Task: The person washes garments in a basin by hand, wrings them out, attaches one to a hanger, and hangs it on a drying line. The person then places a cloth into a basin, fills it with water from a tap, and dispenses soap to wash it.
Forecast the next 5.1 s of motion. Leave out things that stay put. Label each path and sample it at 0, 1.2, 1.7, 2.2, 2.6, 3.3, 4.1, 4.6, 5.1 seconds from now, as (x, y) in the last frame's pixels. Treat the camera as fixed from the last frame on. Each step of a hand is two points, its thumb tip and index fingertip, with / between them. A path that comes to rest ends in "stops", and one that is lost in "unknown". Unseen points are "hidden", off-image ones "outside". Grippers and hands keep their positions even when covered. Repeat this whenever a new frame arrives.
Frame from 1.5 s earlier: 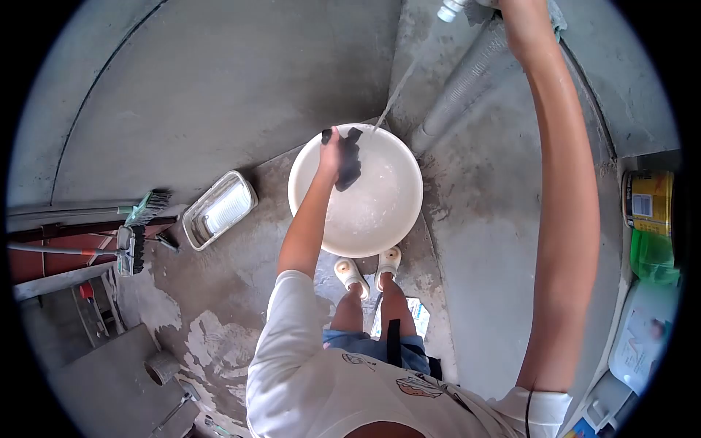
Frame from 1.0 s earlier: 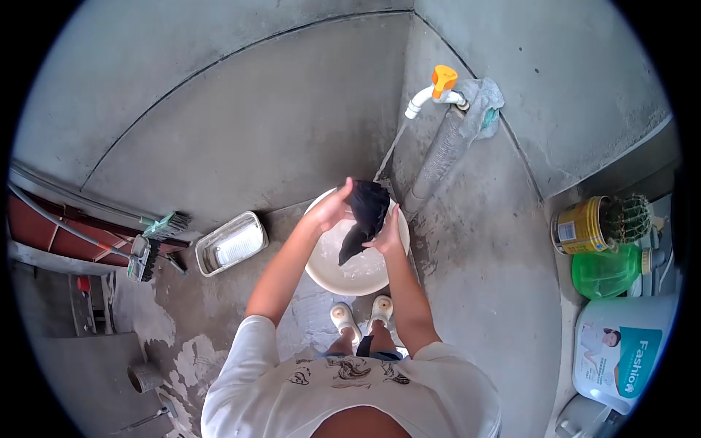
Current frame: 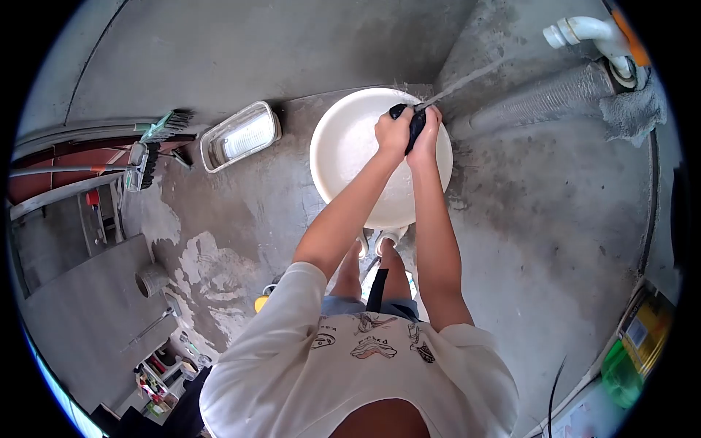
black garment: (412, 124) (238, 271) (240, 313) (244, 295) (250, 302) (279, 314) (271, 248) (354, 168) (387, 157)
round white plastic basin: (380, 159) (380, 159) (382, 157) (377, 158) (332, 118) (187, 62) (266, 89) (384, 146) (383, 147)
left hand: (410, 107)/(407, 117) (220, 277)/(230, 266) (226, 312)/(235, 303) (226, 298)/(236, 287) (232, 304)/(240, 294) (255, 321)/(259, 310) (230, 259)/(242, 254) (309, 174)/(324, 178) (293, 225)/(295, 229)

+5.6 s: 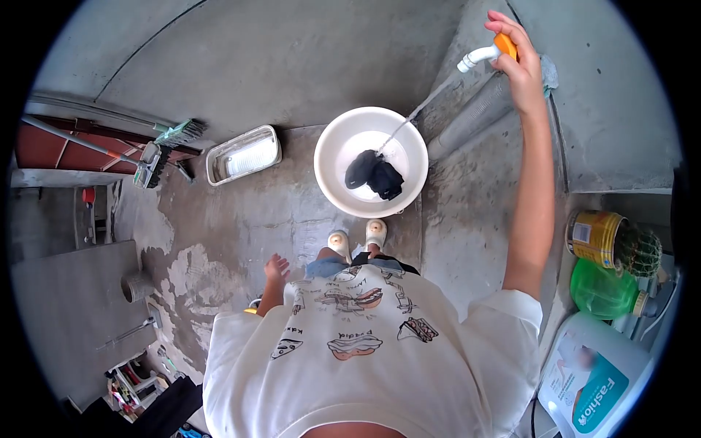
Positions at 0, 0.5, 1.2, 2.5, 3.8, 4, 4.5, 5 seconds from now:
orange tap handle: (505, 46) (509, 44) (516, 38) (531, 24) hidden hidden hidden hidden
left hand: (275, 253)/(279, 255) (283, 250)/(288, 252) (280, 251)/(285, 253) (256, 299)/(262, 298) (285, 326)/(291, 324) (284, 326)/(290, 325) (259, 291)/(264, 289) (264, 275)/(270, 275)
right hand: (498, 54)/(489, 24) (508, 61)/(507, 22) (534, 58)/(531, 24) (528, 32)/(533, 27) (472, 7)/(489, 15) (470, 5)/(486, 13) (489, 20)/(500, 22) (488, 31)/(494, 30)

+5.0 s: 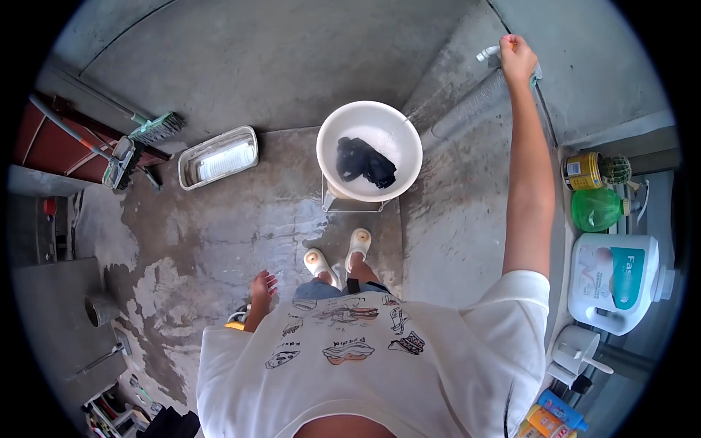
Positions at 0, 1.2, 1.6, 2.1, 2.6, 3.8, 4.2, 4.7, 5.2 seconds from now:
left hand: (264, 271)/(268, 272) (303, 263)/(305, 265) (313, 254)/(316, 255) (308, 262)/(310, 264) (309, 257)/(311, 259) (305, 248)/(306, 250) (306, 249)/(308, 250) (303, 252)/(305, 254) (305, 256)/(307, 257)
right hand: (503, 38)/(505, 39) (511, 44)/(508, 46) (510, 43)/(507, 44) (510, 44)/(507, 44) (510, 45)/(508, 45) (515, 49)/(518, 45) (506, 44)/(503, 36) stops

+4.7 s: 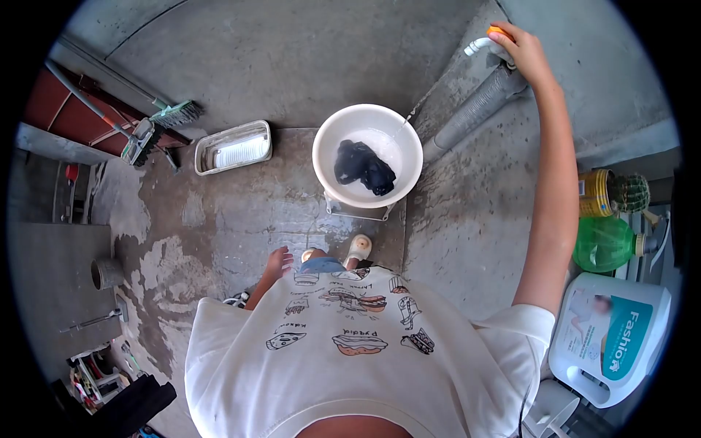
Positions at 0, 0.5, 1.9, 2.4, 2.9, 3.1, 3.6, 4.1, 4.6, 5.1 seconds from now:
black garment: (364, 166) (364, 166) (361, 151) (358, 135) (368, 136) (360, 142) (374, 128) (370, 140) (369, 133) (363, 152)
orange tap handle: (498, 32) (499, 33) hidden (571, 78) hidden hidden hidden hidden hidden hidden
left hand: (285, 248)/(288, 250) (286, 252)/(289, 253) (356, 166)/(357, 161) (356, 129)/(364, 137) (368, 129)/(364, 131) (361, 142)/(357, 141) (378, 136)/(376, 128) (374, 139)/(373, 141) (375, 127)/(369, 134) (356, 163)/(356, 154)
right hand: (491, 33)/(494, 27) (490, 33)/(494, 26) (378, 179)/(381, 170) (372, 162)/(366, 146) (369, 140)/(372, 136) (354, 164)/(365, 145) (368, 155)/(377, 138) (365, 152)/(374, 143) (365, 144)/(373, 140) (361, 170)/(372, 165)

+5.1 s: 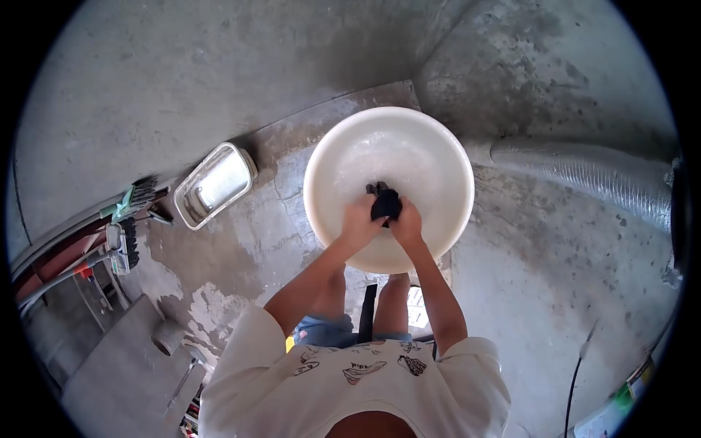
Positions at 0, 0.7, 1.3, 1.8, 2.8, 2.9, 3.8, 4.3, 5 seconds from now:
black garment: (386, 206) (403, 157) (400, 151) (380, 173) (373, 180) (380, 144) (388, 162) (388, 215) (405, 236)
left hand: (380, 224)/(374, 208) (402, 171)/(391, 159) (396, 155)/(390, 153) (381, 168)/(374, 168) (401, 176)/(386, 163) (409, 152)/(399, 144) (395, 153)/(380, 147) (357, 203)/(369, 207) (363, 204)/(371, 187)
right hand: (388, 217)/(399, 202) (392, 171)/(394, 165) (390, 166)/(396, 159) (377, 182)/(378, 169) (385, 180)/(390, 158) (392, 159)/(401, 141) (383, 165)/(388, 149) (404, 239)/(414, 224) (459, 221)/(410, 206)

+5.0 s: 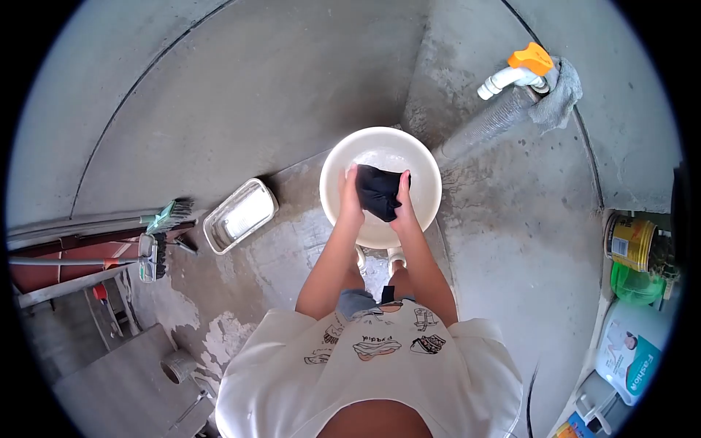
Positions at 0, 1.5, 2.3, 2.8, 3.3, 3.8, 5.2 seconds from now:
black garment: (378, 191) (177, 405) (159, 388) (159, 378) (145, 398) (146, 402) (155, 420)
left hand: (350, 168)/(357, 168) (216, 376)/(189, 366) (154, 393)/(151, 390) (158, 393)/(156, 389) (148, 398)/(141, 399) (143, 399)/(144, 398) (154, 417)/(154, 417)
right hand: (406, 173)/(380, 174) (159, 435)/(157, 436) (167, 392)/(147, 375) (158, 375)/(160, 376) (145, 400)/(145, 400) (142, 404)/(144, 403) (157, 425)/(155, 425)

